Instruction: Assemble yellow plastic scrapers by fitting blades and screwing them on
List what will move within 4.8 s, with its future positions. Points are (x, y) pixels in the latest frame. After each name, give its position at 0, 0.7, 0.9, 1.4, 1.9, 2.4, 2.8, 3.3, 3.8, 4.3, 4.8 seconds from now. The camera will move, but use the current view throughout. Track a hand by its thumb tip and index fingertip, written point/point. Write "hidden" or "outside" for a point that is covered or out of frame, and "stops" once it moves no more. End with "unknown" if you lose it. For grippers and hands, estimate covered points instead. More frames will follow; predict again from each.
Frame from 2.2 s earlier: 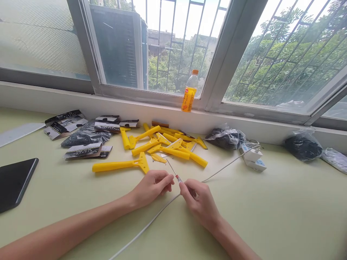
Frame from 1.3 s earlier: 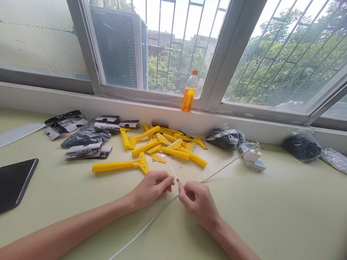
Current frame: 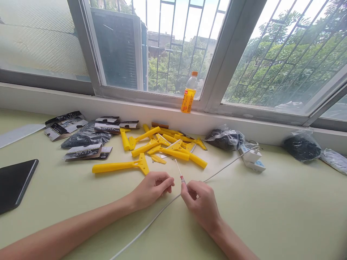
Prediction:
small screwdriver with clear and red handle: (181, 175) (179, 177) (179, 177) (174, 181) (178, 172) (181, 171) (181, 170) (180, 172) stops
right hand: (184, 185)/(193, 198) (182, 184)/(194, 197) (182, 184)/(195, 197) (177, 187)/(187, 200) (183, 180)/(190, 193) (185, 177)/(193, 191) (185, 177)/(194, 191) (183, 180)/(192, 193) stops

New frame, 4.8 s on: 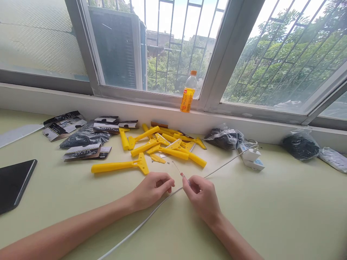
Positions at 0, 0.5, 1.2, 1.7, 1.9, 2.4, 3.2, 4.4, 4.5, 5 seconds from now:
small screwdriver with clear and red handle: (181, 173) (178, 175) (178, 172) (177, 172) (177, 173) (174, 177) (174, 177) (185, 168) (186, 167) (183, 168)
left hand: (175, 181)/(173, 191) (175, 181)/(173, 190) (175, 182)/(173, 191) (174, 182)/(173, 190) (174, 181)/(173, 190) (175, 182)/(172, 192) (175, 182)/(172, 193) (175, 184)/(173, 192) (170, 178)/(169, 184) (163, 154)/(159, 156)
right hand: (184, 180)/(194, 192) (182, 182)/(192, 193) (182, 180)/(189, 191) (181, 180)/(186, 190) (182, 181)/(187, 191) (180, 184)/(186, 195) (180, 184)/(187, 195) (193, 172)/(192, 177) stops

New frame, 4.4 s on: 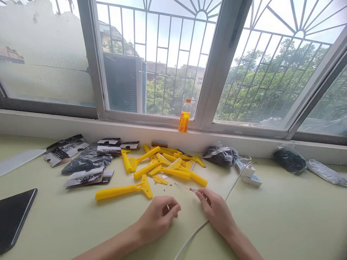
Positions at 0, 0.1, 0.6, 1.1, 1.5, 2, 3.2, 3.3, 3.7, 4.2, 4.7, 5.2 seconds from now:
thin metal scraper blade: (164, 177) (164, 177) (165, 176) (166, 175) (166, 176) (166, 179) (168, 182) (168, 181) (173, 186) (171, 186) (170, 187) (167, 186)
left hand: (182, 206)/(180, 215) (176, 199)/(175, 206) (166, 175)/(163, 177) (164, 175)/(162, 176) (164, 179)/(162, 181) (164, 182)/(162, 180) (161, 186)/(161, 183) (161, 185)/(162, 183) (164, 188)/(164, 184) (160, 186)/(163, 182) (159, 187)/(162, 183) (162, 187)/(162, 184)
right hand: (197, 192)/(197, 197) (197, 193)/(196, 196) (198, 195)/(196, 196) (198, 195)/(196, 196) (198, 197)/(197, 197) (198, 196)/(197, 199) (196, 194)/(196, 196) (197, 194)/(196, 196) (200, 190)/(199, 194) (196, 193)/(194, 191) (182, 196)/(179, 195) (175, 187)/(173, 189)

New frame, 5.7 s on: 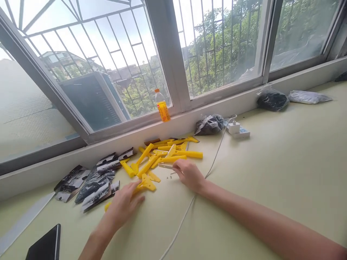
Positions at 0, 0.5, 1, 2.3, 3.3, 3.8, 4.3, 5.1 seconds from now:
yellow plastic scraper body: (129, 194) (137, 210) (153, 242) (161, 245) (162, 200) (164, 201) (174, 216) (176, 210)
thin metal scraper blade: (168, 167) (144, 172) (139, 206) (146, 218) (136, 192) (122, 202) (129, 219) (130, 213)
right hand: (175, 168)/(175, 171) (176, 168)/(174, 170) (171, 194)/(174, 197) (169, 203)/(171, 202) (168, 203)/(167, 199) (179, 199)/(179, 198) (190, 213)/(190, 212) (191, 208)/(191, 205)

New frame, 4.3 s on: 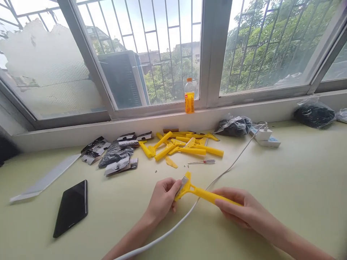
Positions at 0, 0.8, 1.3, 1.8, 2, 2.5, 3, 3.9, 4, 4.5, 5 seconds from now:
yellow plastic scraper body: (207, 196) (208, 191) (206, 191) (207, 190) (206, 190) (206, 192) (205, 198) (203, 203) (204, 202) stops
thin metal scraper blade: (182, 183) (173, 182) (177, 179) stops
yellow plastic clamp plate: (171, 162) (171, 162) (171, 163) (172, 155) (171, 153) (164, 175) (164, 186) (176, 190) stops
left hand: (183, 180)/(181, 192) (169, 174)/(168, 178) (164, 165)/(172, 165) (167, 161)/(173, 161) (168, 158)/(170, 156) (168, 175)/(159, 165) (176, 183)/(169, 179) (178, 184)/(177, 183) stops
right hand: (213, 199)/(208, 200) (215, 196)/(209, 194) (214, 194)/(209, 195) (214, 193)/(209, 196) (215, 194)/(210, 196) (214, 196)/(208, 196) (213, 203)/(207, 201) (213, 211)/(206, 205) (213, 210)/(206, 205) stops

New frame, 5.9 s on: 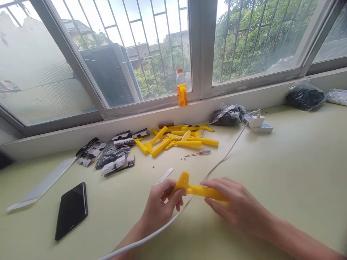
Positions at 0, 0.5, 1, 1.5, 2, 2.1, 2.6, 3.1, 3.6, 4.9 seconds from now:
yellow plastic scraper body: (202, 191) (202, 190) (206, 191) (207, 189) (208, 187) (208, 188) (208, 189) (211, 189) (212, 189) (209, 189)
thin metal scraper blade: (165, 177) (165, 177) (165, 177) (165, 177) (165, 177) (165, 177) (165, 177) (165, 177) (164, 176) (186, 187)
yellow plastic clamp plate: (180, 185) (182, 187) (189, 187) (191, 188) (189, 186) (189, 187) (187, 189) (190, 189) stops
left hand: (184, 191)/(184, 192) (182, 193)/(186, 191) (178, 197)/(185, 180) (177, 198)/(186, 187) (177, 197)/(186, 190) (177, 196)/(184, 193) (179, 194)/(179, 201) (162, 184)/(166, 179) (160, 180)/(161, 178) (171, 192)/(178, 187)
right hand: (208, 201)/(199, 188) (187, 194)/(192, 196) (188, 195)/(192, 197) (194, 191)/(192, 189) (195, 188)/(193, 186) (194, 189)/(193, 187) (193, 192)/(189, 189) (196, 190)/(191, 186) (202, 189)/(193, 186) (192, 193)/(189, 191)

